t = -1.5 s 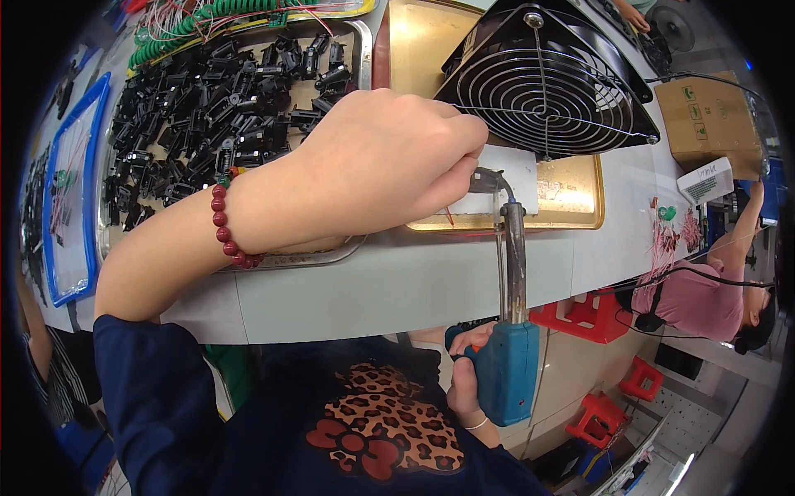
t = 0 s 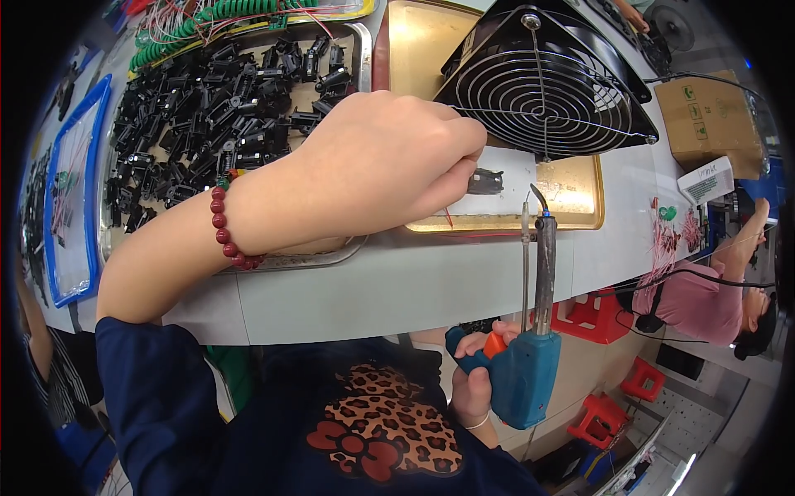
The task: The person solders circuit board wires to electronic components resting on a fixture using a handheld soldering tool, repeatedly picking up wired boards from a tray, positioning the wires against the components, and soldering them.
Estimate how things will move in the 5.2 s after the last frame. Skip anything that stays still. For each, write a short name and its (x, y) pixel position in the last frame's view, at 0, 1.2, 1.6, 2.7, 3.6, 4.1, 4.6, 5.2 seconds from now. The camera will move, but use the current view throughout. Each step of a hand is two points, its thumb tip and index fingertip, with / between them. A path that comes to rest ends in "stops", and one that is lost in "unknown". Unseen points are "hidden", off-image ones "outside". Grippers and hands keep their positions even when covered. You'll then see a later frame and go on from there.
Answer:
teal soldering gun: (537, 345) (530, 348) (526, 342) (512, 338) (512, 335) (511, 334) (526, 344) (532, 347)
green circuit board with red and white wires: hidden (462, 161) (456, 160) hidden (458, 160) (457, 160) (443, 138) (424, 110)
right hand: (464, 372)/(499, 326) (471, 371)/(498, 323) (467, 369)/(490, 321) (462, 359)/(466, 346) (462, 357)/(463, 346) (462, 358)/(460, 344) (466, 371)/(490, 326) (471, 371)/(495, 326)

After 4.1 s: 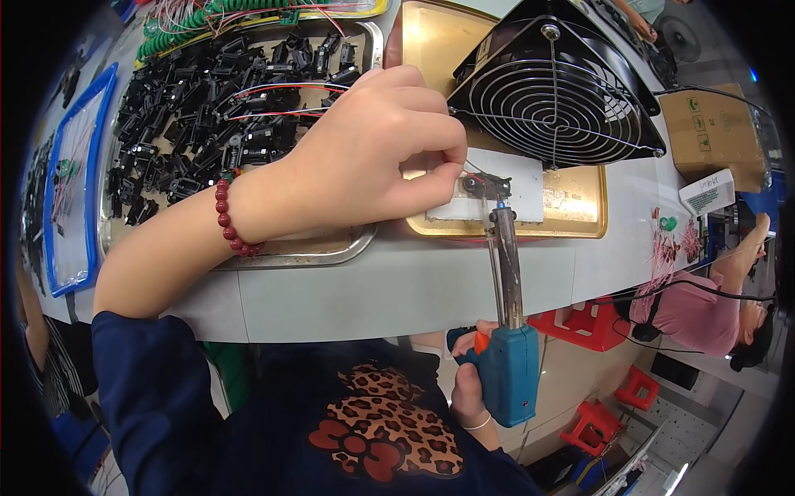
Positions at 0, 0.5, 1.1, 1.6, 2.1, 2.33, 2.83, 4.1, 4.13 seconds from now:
teal soldering gun: (512, 340) (527, 350) (532, 353) (532, 348) (555, 338) (561, 343) (557, 345) (531, 355) (531, 354)
black plastic component: (486, 187) (486, 187) (486, 187) (486, 187) (233, 171) hidden hidden hidden hidden
green circuit board with red and white wires: (465, 164) (452, 142) (434, 112) (432, 156) hidden (55, 179) (55, 179) hidden hidden
right hand: (463, 363)/(461, 348) (466, 375)/(491, 330) (471, 375)/(496, 331) (478, 371)/(499, 328) (507, 364)/(529, 318) (513, 365)/(537, 317) (509, 365)/(535, 319) (485, 374)/(500, 334) (483, 374)/(499, 334)

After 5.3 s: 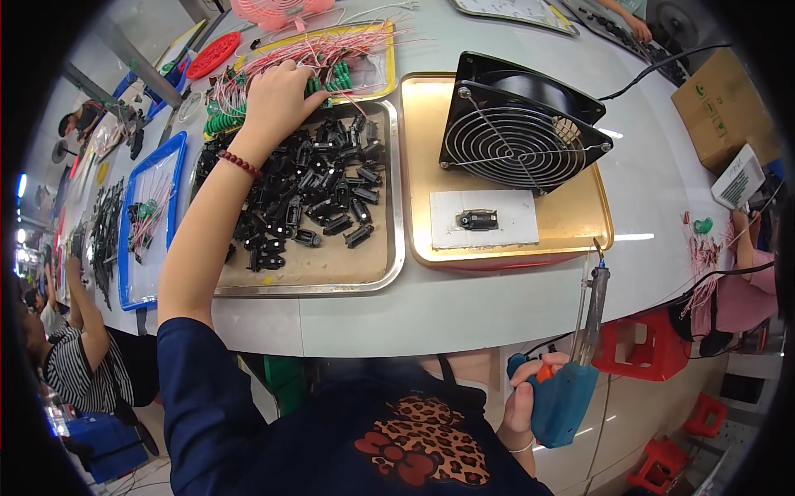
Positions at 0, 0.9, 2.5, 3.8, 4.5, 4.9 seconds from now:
teal soldering gun: (575, 374) (567, 366) (565, 363) (568, 359) (563, 356) (563, 354)
green circuit board with red and white wires: hidden (302, 43) outside (333, 179) (264, 174) (247, 175)
left hand: (322, 91)/(308, 75) (296, 31)/(302, 37) outside (312, 210)/(327, 188) (255, 182)/(266, 155) (236, 177)/(257, 170)
right hand: (519, 384)/(549, 358) (512, 377)/(538, 353) (512, 375)/(538, 353) (516, 375)/(544, 346) stops

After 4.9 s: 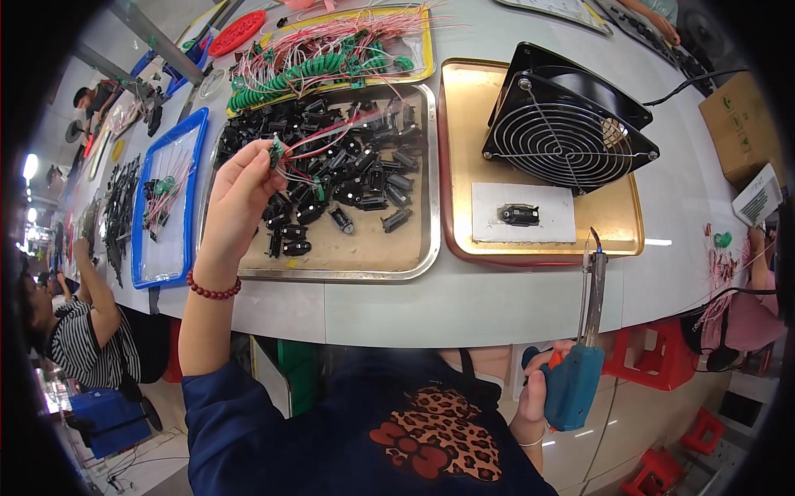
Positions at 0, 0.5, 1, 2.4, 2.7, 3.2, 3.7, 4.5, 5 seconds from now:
green circuit board with red and white wires: (276, 153) (261, 174) (294, 197) (283, 179) (291, 181) (438, 168) (440, 164) (463, 176) (443, 182)
left hand: (264, 154)/(287, 148) (240, 156)/(251, 178) (286, 171)/(294, 203) (312, 169)/(284, 204) (328, 179)/(305, 212) (483, 206)/(456, 187) (485, 186)/(486, 183) (464, 196)/(496, 185) (459, 208)/(481, 182)
right hand: (534, 370)/(561, 341) (530, 369)/(548, 342) (528, 369)/(551, 345) (527, 367)/(559, 343) (528, 367)/(559, 344) (525, 367)/(557, 344) (528, 369)/(554, 347) (525, 371)/(545, 351) (525, 367)/(544, 348)

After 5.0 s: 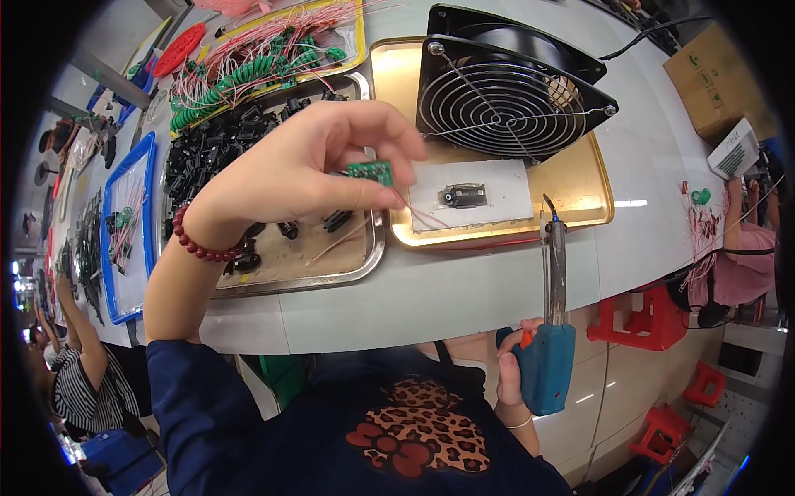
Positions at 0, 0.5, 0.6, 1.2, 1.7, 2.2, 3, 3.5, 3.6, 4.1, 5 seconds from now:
teal soldering gun: (554, 336) (555, 334) (555, 334) (557, 336) (554, 337) (542, 353) (540, 353) (537, 348) stops
green circuit board with red and white wires: (370, 174) (376, 180) (374, 181) (373, 155) (386, 172) (411, 170) (421, 172) stops
left hand: (392, 198)/(413, 167) (333, 165)/(330, 151) (350, 177)/(338, 168) (417, 170)/(416, 183) (424, 195)/(427, 188) (416, 181)/(410, 170) (450, 178)/(447, 168) stops
right hand: (501, 352)/(519, 330) (502, 351)/(524, 325) (502, 351)/(526, 323) (503, 353)/(530, 325) (502, 353)/(518, 331) (491, 366)/(504, 347) (477, 371)/(491, 358) (475, 368)/(484, 367) (475, 367)/(484, 367) (474, 366)/(489, 362) (470, 364)/(485, 358)

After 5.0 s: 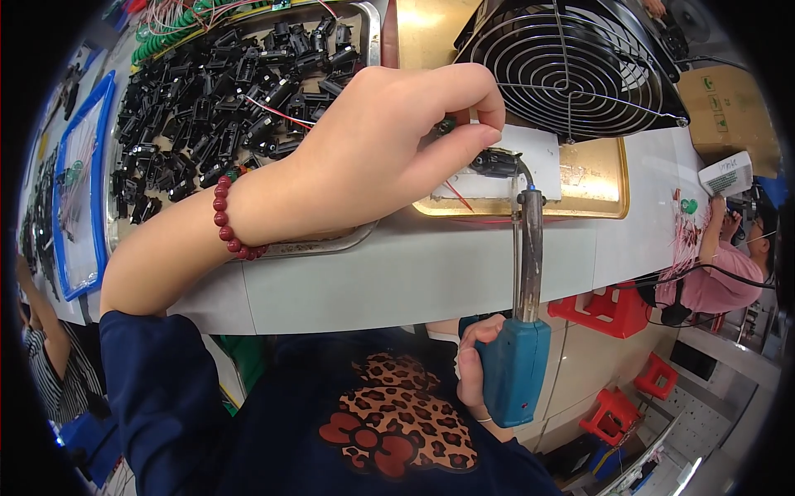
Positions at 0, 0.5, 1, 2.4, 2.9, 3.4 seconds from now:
right hand: (458, 345)/(474, 340) (454, 345)/(481, 330) (460, 354)/(493, 322) (462, 349)/(476, 339) (459, 350)/(473, 341) (457, 354)/(467, 341)

